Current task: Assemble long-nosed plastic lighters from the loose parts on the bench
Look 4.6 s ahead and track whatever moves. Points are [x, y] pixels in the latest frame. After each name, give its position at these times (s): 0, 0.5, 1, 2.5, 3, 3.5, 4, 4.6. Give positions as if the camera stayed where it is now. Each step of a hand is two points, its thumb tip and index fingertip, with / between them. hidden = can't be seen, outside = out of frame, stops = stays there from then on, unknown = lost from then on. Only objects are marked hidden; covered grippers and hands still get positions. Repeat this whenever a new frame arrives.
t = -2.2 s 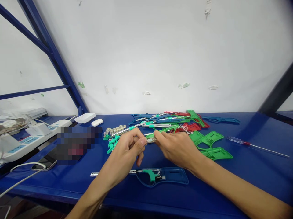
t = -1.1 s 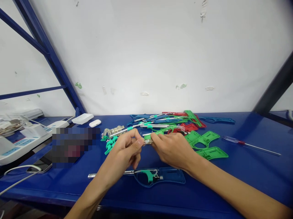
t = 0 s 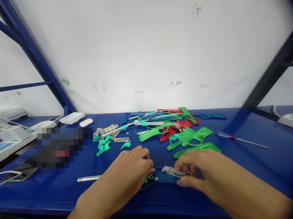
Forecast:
clear plastic fuel tank: [174, 172] [170, 174] [170, 174] [171, 176] [170, 176] [170, 175] [169, 176] [169, 171]
open blue lighter body with metal nozzle and teal trigger: [144, 179] [143, 184] [144, 183] [145, 185] [144, 185] [144, 183] [143, 182] [140, 187]
left hand: [148, 170]/[150, 178] [147, 175]/[151, 181] [140, 178]/[152, 179] [140, 177]/[150, 183] [145, 175]/[151, 185] [146, 168]/[149, 168] [149, 169]/[157, 169] [144, 172]/[153, 171]
right hand: [173, 171]/[178, 176] [175, 173]/[177, 180] [178, 174]/[181, 182] [179, 178]/[180, 187] [177, 175]/[182, 187] [176, 177]/[177, 183] [176, 177]/[176, 182] [170, 175]/[167, 170]

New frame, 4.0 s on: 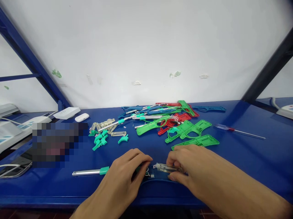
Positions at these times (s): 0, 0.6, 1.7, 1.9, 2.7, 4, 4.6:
clear plastic fuel tank: [166, 168] [166, 163] [160, 163] [160, 162] [158, 161] [160, 159] [159, 161]
open blue lighter body with metal nozzle and teal trigger: [139, 175] [136, 180] [135, 179] [136, 178] [136, 180] [137, 180] [137, 184]
left hand: [146, 162]/[154, 162] [141, 165]/[150, 164] [142, 163]/[148, 162] [142, 162]/[146, 162] [141, 164]/[147, 165] [141, 165]/[148, 162] [139, 166]/[148, 164]
right hand: [173, 169]/[173, 174] [167, 167]/[165, 162] [162, 164]/[159, 162] [163, 164]/[159, 161] [168, 163]/[156, 161] [163, 160]/[162, 162] [163, 162]/[161, 163]

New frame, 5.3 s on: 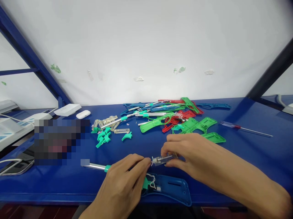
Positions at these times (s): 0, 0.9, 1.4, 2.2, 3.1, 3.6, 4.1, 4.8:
clear plastic fuel tank: [163, 160] [166, 160] [171, 167] stops
open blue lighter body with metal nozzle and teal trigger: [144, 183] [145, 181] [145, 176] stops
left hand: [146, 165]/[155, 164] [143, 175]/[151, 155] [138, 184]/[152, 174] [142, 181]/[153, 173] [138, 185]/[154, 181] [142, 183]/[155, 171] [145, 181]/[156, 167] [146, 181]/[156, 167]
right hand: [167, 162]/[168, 164] [168, 162]/[167, 161] [172, 172]/[169, 170] [185, 170]/[168, 163] [180, 171]/[169, 165] [185, 169]/[167, 162] [179, 167]/[165, 161] [176, 162]/[165, 169]

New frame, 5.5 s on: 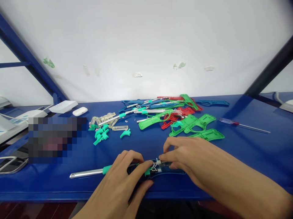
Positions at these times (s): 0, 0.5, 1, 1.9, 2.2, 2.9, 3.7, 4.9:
right hand: [173, 167]/[164, 161] [175, 169]/[168, 173] [176, 159]/[161, 165] [177, 163]/[175, 164] [176, 165]/[177, 161] [176, 163]/[177, 163] [175, 163]/[170, 166] [175, 163]/[165, 169]

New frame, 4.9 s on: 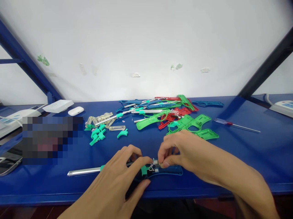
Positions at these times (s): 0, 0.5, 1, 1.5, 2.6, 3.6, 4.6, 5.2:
left hand: [143, 179]/[153, 165] [143, 177]/[156, 163] [142, 179]/[157, 167] [143, 178]/[154, 169] [136, 163]/[149, 159] [138, 165]/[148, 165] [135, 165]/[153, 166] [142, 167]/[153, 172]

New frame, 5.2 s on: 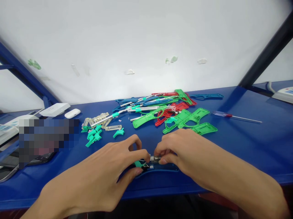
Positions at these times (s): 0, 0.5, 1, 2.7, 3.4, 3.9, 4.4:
left hand: [136, 166]/[148, 170] [141, 177]/[149, 168] [140, 178]/[148, 166] [139, 176]/[147, 167] [138, 177]/[147, 165] [138, 176]/[149, 168] [137, 174]/[149, 166]
right hand: [165, 156]/[156, 160] [163, 155]/[156, 161] [165, 155]/[157, 160] [167, 158]/[161, 167] [162, 160]/[158, 168] [162, 159]/[158, 166] [162, 156]/[156, 161]

